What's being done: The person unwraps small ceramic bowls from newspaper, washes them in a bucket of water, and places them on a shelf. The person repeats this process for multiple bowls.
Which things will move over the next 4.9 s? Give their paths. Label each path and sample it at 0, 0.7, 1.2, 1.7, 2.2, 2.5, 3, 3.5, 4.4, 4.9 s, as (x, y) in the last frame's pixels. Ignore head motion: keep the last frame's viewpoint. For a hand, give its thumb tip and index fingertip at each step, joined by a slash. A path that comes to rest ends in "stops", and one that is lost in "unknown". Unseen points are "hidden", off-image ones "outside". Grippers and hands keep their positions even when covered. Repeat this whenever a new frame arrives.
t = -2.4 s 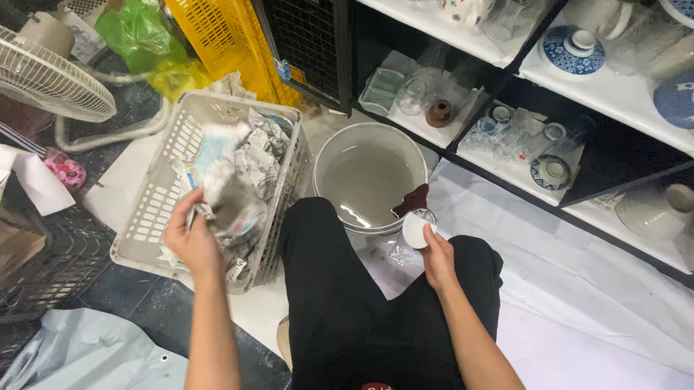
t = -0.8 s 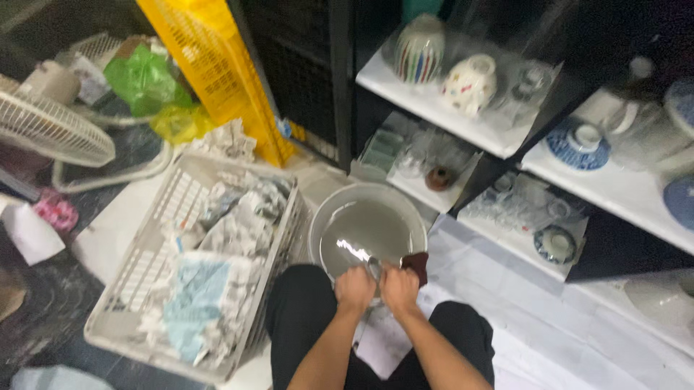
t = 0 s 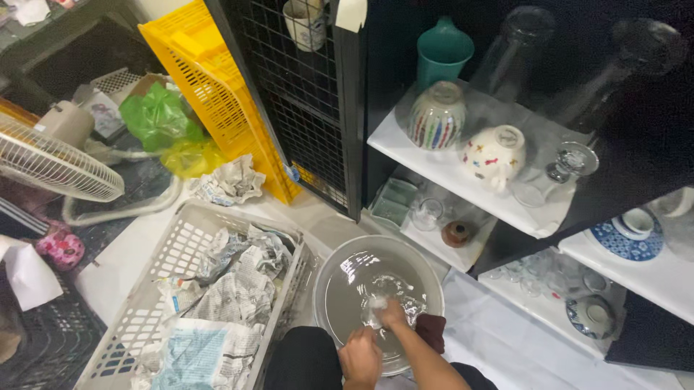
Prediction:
small white ceramic bowl: (376, 307) (376, 325) (377, 322) (374, 320) (376, 325) (376, 321) (375, 325) (374, 322) (374, 320) (378, 328)
left hand: (371, 342)/(372, 340) (377, 342)/(368, 320) (374, 345)/(369, 330) (372, 328)/(346, 310) (365, 323)/(358, 324) (370, 325)/(355, 323) (365, 325)/(357, 322) (375, 324)/(352, 311) (365, 319)/(350, 304) (368, 318)/(357, 309)
right hand: (367, 308)/(373, 301) (372, 313)/(375, 312) (384, 322)/(384, 303) (378, 316)/(379, 300) (381, 322)/(382, 313) (375, 329)/(378, 304) (384, 315)/(374, 306) (381, 341)/(377, 307) (378, 341)/(371, 308) (376, 318)/(373, 309)

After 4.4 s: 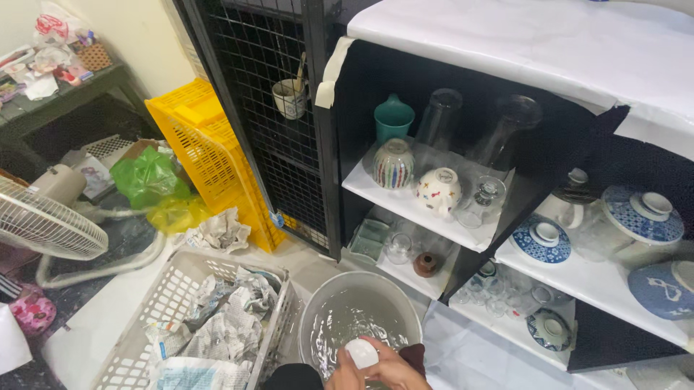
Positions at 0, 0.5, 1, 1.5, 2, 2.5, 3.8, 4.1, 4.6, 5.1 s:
small white ceramic bowl: (361, 353) (366, 362) (373, 364) (368, 368) (365, 372) (368, 369) (363, 351) (368, 339) (363, 366) (359, 364)
left hand: (352, 353)/(338, 340) (356, 353)/(345, 345) (368, 366)/(358, 341) (365, 368)/(360, 347) (367, 373)/(362, 351) (361, 379)/(364, 357) (354, 338)/(364, 336) (358, 334)/(362, 331) (362, 357)/(354, 362) (356, 363)/(349, 356)
right hand: (365, 371)/(358, 341) (363, 350)/(360, 342) (375, 358)/(377, 345) (370, 357)/(372, 356) (368, 363)/(366, 358) (374, 357)/(373, 351) (371, 367)/(370, 358) (371, 358)/(379, 337) (371, 361)/(373, 355) (372, 365)/(373, 360)

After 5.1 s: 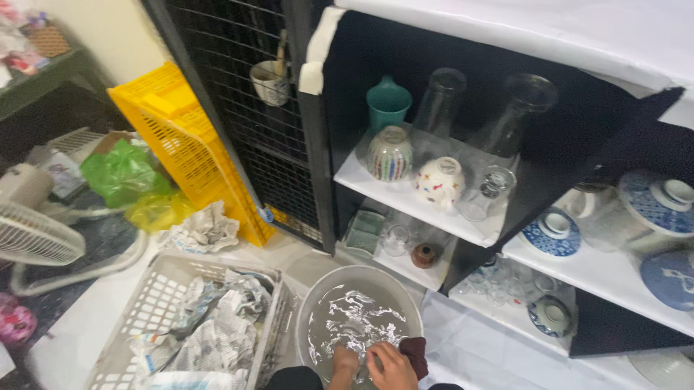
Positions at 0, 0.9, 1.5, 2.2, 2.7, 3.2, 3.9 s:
small white ceramic bowl: (356, 351) (361, 375) (360, 376) (359, 351) (357, 333) (362, 345) (357, 344)
left hand: (353, 348)/(345, 340) (368, 354)/(356, 353) (366, 356)/(351, 352) (370, 354)/(365, 336) (363, 345)/(355, 317) (370, 363)/(361, 320) (351, 334)/(353, 330)
right hand: (369, 355)/(370, 350) (369, 353)/(370, 350) (369, 352)/(371, 349) (367, 349)/(368, 347) (366, 351)/(366, 343) (371, 342)/(371, 329) (363, 351)/(370, 326)

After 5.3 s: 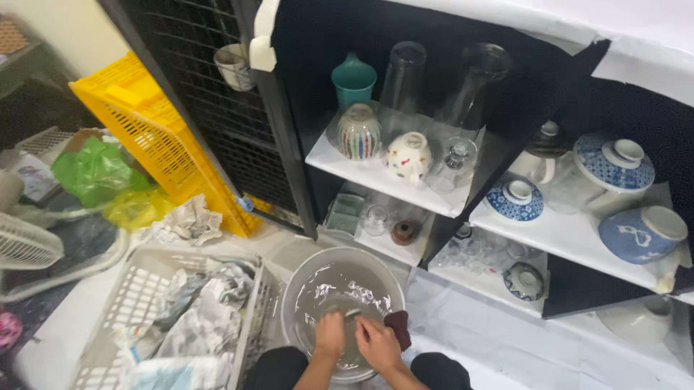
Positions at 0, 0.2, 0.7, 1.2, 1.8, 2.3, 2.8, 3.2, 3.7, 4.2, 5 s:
small white ceramic bowl: (351, 315) (347, 304) (340, 297) (356, 277) (369, 298) (347, 292) (487, 285) outside outside outside outside
left hand: (340, 323)/(344, 310) (330, 314)/(340, 297) (328, 302)/(333, 290) (328, 314)/(318, 287) (329, 317)/(314, 292) (333, 295)/(330, 283) (463, 287)/(460, 273) outside outside outside (693, 355)/outside
right hand: (360, 327)/(358, 320) (360, 322)/(360, 313) (350, 308)/(351, 275) (367, 292)/(367, 279) (361, 298)/(362, 289) (352, 296)/(354, 291) (510, 298)/(496, 282) outside outside outside outside

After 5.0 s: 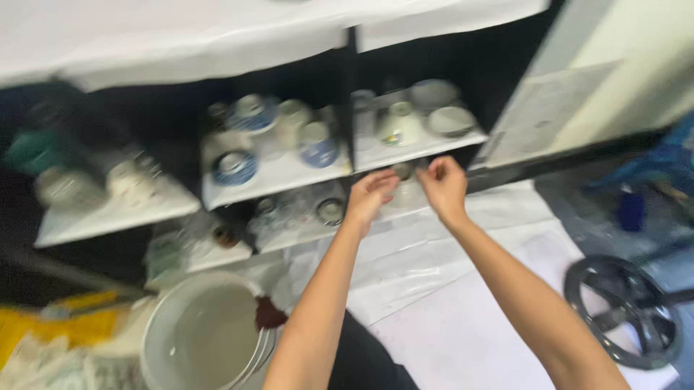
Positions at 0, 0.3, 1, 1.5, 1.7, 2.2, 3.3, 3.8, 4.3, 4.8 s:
left hand: (393, 182)/(394, 171) (278, 270)/(275, 259) outside outside outside outside outside outside outside outside
right hand: (422, 169)/(434, 170) (303, 261)/(309, 258) outside/(97, 379) outside outside outside outside outside outside outside

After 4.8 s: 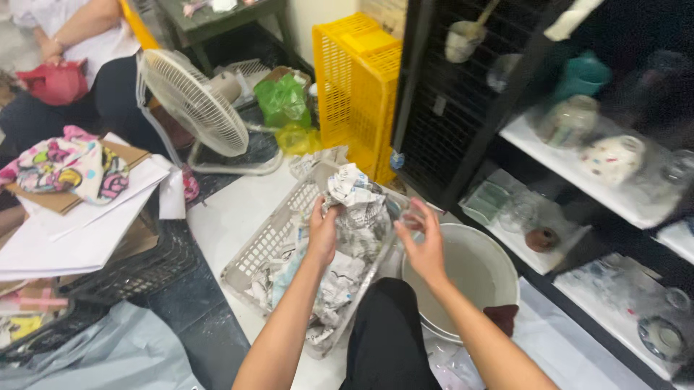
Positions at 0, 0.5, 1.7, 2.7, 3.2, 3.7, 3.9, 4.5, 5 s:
newspaper-wrapped bundle: (354, 193) (472, 276) (481, 342) (478, 341) (479, 339) (490, 337) (488, 339) (469, 335) (470, 338)
left hand: (338, 208)/(329, 192) (461, 281)/(458, 263) (469, 341)/(462, 326) (448, 331)/(448, 330) (447, 338)/(439, 317) (437, 320)/(431, 303) (477, 369)/(459, 333) (450, 330)/(447, 321) (454, 332)/(455, 322)
right hand: (398, 226)/(412, 203) (491, 275)/(487, 271) (497, 344)/(489, 340) (506, 346)/(494, 339) (513, 348)/(500, 340) (526, 354)/(512, 344) (522, 354)/(511, 346) (510, 348)/(493, 336) (490, 347)/(493, 334)

